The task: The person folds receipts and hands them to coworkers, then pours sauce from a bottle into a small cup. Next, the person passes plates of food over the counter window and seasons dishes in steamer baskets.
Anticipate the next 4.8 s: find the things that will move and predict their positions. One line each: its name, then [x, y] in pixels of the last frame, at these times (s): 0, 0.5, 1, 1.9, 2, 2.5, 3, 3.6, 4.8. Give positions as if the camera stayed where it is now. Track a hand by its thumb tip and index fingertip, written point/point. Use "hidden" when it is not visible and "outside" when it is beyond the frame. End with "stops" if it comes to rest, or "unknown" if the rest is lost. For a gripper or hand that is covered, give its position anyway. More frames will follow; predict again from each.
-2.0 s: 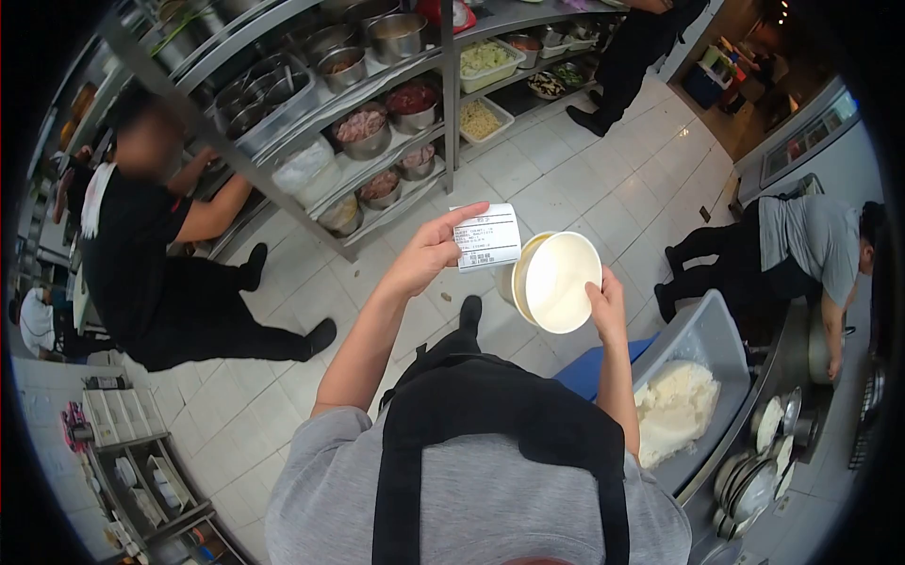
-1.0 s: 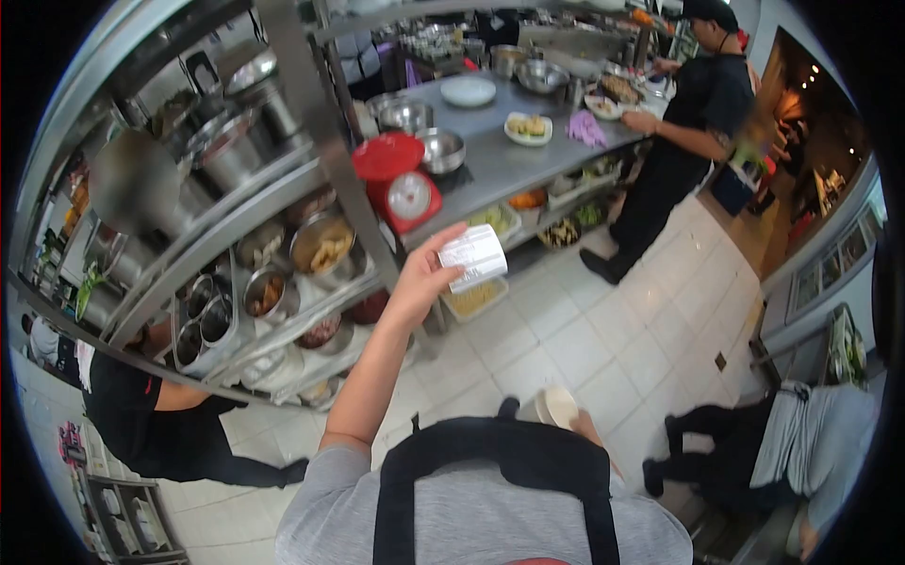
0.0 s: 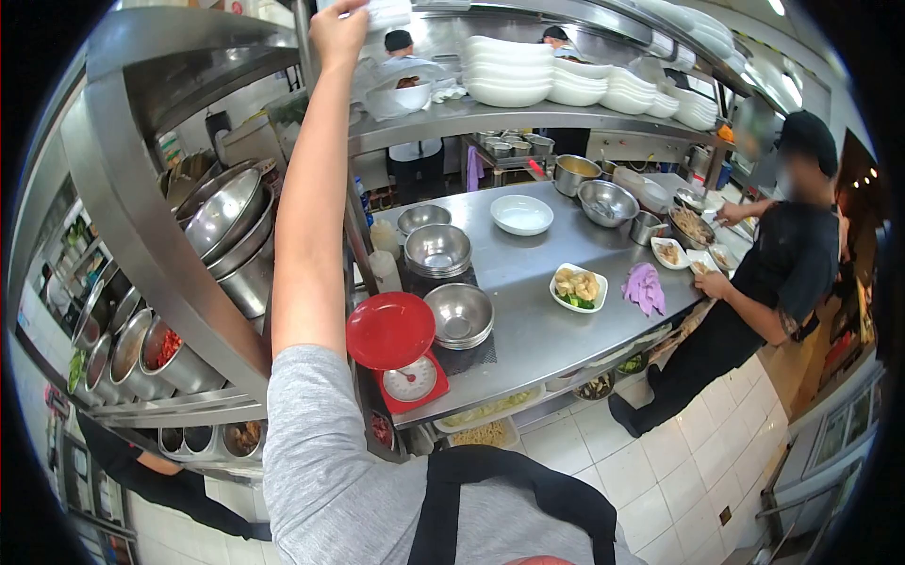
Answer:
stack of white paper tubs: [545, 511] [556, 472] [482, 542] outside outside hidden hidden hidden hidden
left hand: [361, 12]/outside [421, 119]/[385, 92] [367, 553]/[364, 529] outside outside unknown

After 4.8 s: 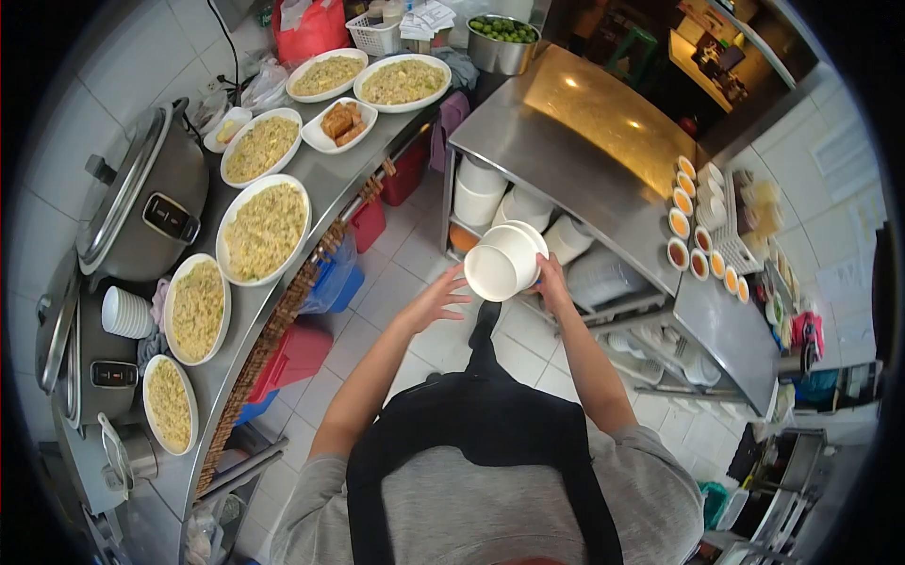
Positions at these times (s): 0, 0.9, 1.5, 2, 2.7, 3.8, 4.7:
stack of white paper tubs: [505, 263] [515, 219] hidden hidden hidden hidden hidden
left hand: [451, 263]/[462, 262] [514, 213]/[509, 208] [389, 294]/[377, 293] [446, 228]/[440, 230] unknown
right hand: [539, 251]/[535, 247] [558, 198]/[555, 201] [541, 223]/[529, 219] [631, 63]/[625, 52] unknown

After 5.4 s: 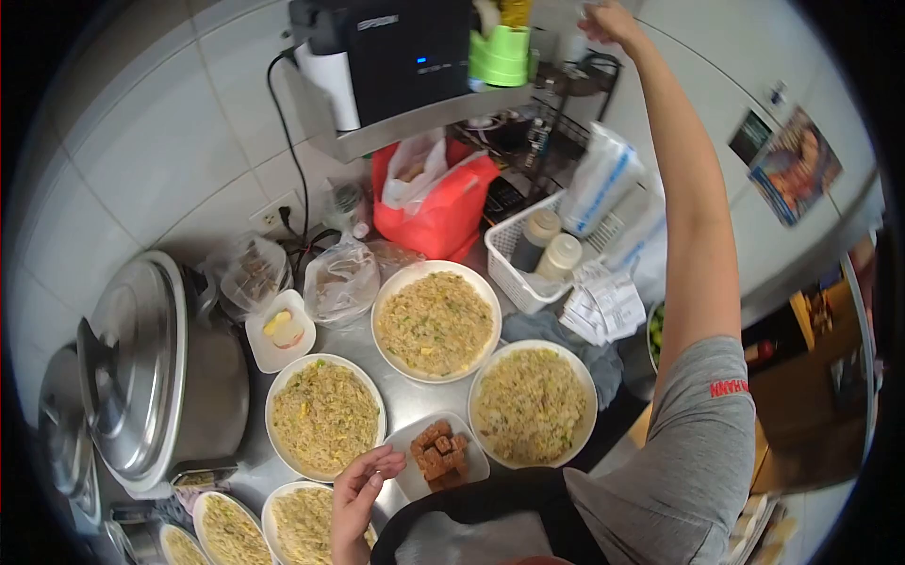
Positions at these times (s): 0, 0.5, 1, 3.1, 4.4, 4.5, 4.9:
clear sauce cup with hinged lid: [581, 20] [596, 546] outside hidden hidden hidden hidden
left hand: [385, 471]/[389, 444] [602, 537]/[609, 487] outside/[568, 546] unknown
right hand: [585, 20]/[582, 34] [648, 530]/[650, 521] [666, 511]/[670, 525] unknown

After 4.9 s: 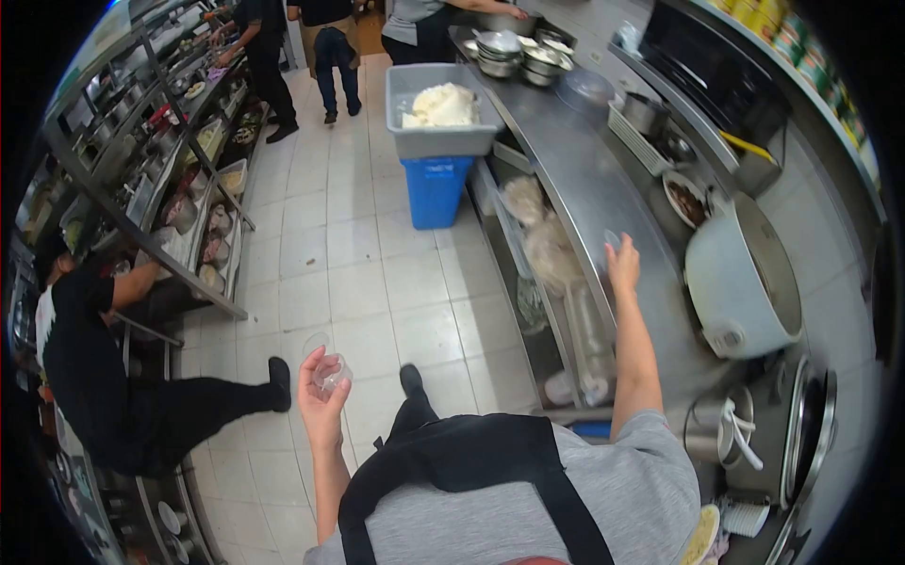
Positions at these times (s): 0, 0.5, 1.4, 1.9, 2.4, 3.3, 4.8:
clear sauce cup with hinged lid: [330, 374] [303, 151] [338, 48] [425, 54] [446, 32] [442, 33] [474, 48]
clear sauce cup with hinged lid: [612, 242] hidden hidden hidden [588, 169] stops
left hand: [350, 378]/[323, 345] [315, 143]/[307, 130] [340, 46]/[342, 33] [403, 32]/[419, 21] outside outside outside
right hand: [607, 246]/[623, 234] [606, 182]/[633, 176] [343, 43]/[346, 40] [418, 47]/[420, 48] [439, 26]/[442, 25] [444, 30]/[446, 30] [448, 3]/outside

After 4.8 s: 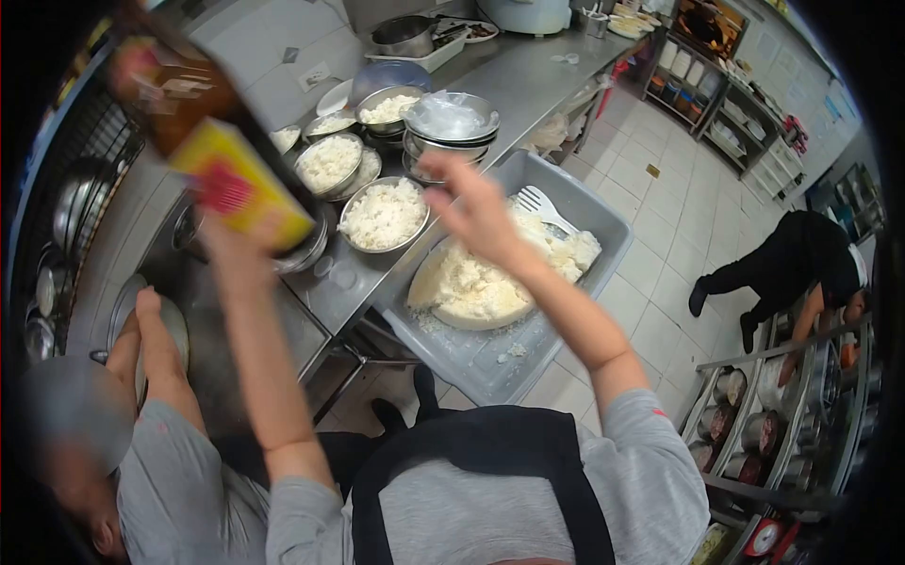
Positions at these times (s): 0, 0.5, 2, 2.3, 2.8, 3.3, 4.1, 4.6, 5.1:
clear sauce cup with hinged lid: [344, 275] [344, 275] [344, 275] [344, 275] [344, 272] [353, 298] [355, 294] stops
brown sauce bottle with red cap: [219, 148] [466, 294] [477, 341] [463, 316] [461, 259] [462, 244] [456, 226] [448, 221] [438, 227]
left hand: [270, 198]/[228, 169] [475, 354]/[442, 299] [418, 414]/[460, 364] [414, 361]/[441, 320] [352, 276]/[344, 280] [365, 303]/[318, 270] stops
right hand: [423, 196]/[426, 159] [503, 209]/[486, 178] [464, 228]/[422, 222] [456, 363]/[424, 300] [465, 293]/[468, 239] [484, 253]/[443, 217] [481, 225]/[422, 200] [475, 218]/[411, 194] unknown

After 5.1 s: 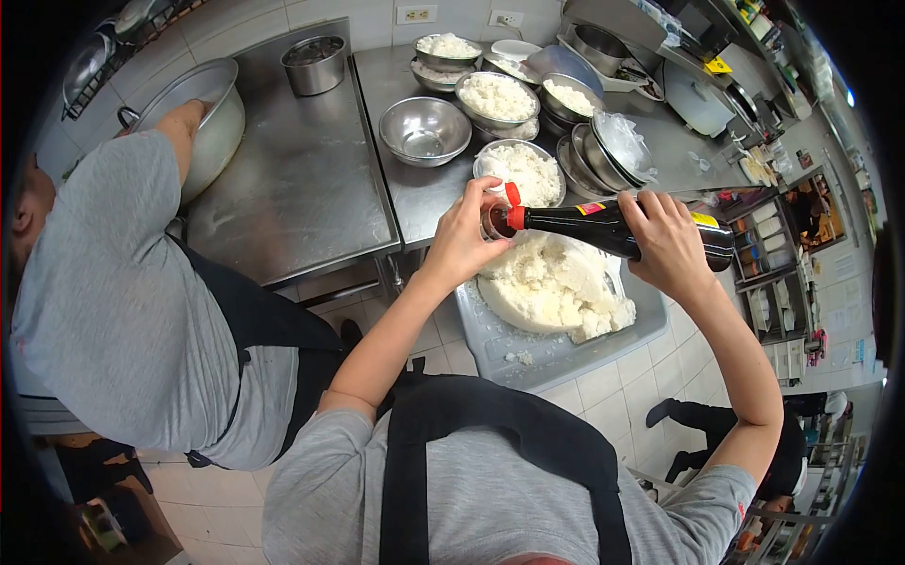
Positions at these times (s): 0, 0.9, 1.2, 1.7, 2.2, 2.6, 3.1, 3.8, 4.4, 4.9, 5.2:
clear sauce cup with hinged lid: [498, 220] [461, 207] [423, 168] [372, 137] [373, 148] [393, 163] [517, 236] [508, 264] [473, 264] stops
brown sauce bottle with red cap: [613, 229] [596, 226] [535, 223] [451, 160] [456, 154] [454, 159] [461, 150] stops
left hand: [510, 238]/[496, 179] [484, 227]/[463, 169] [452, 189]/[421, 131] [392, 162]/[348, 116] [392, 185]/[351, 136] [410, 194]/[368, 137] [506, 253]/[459, 162] [483, 249]/[451, 191] [458, 230]/[457, 260] [467, 231]/[464, 255] [470, 227]/[455, 252]

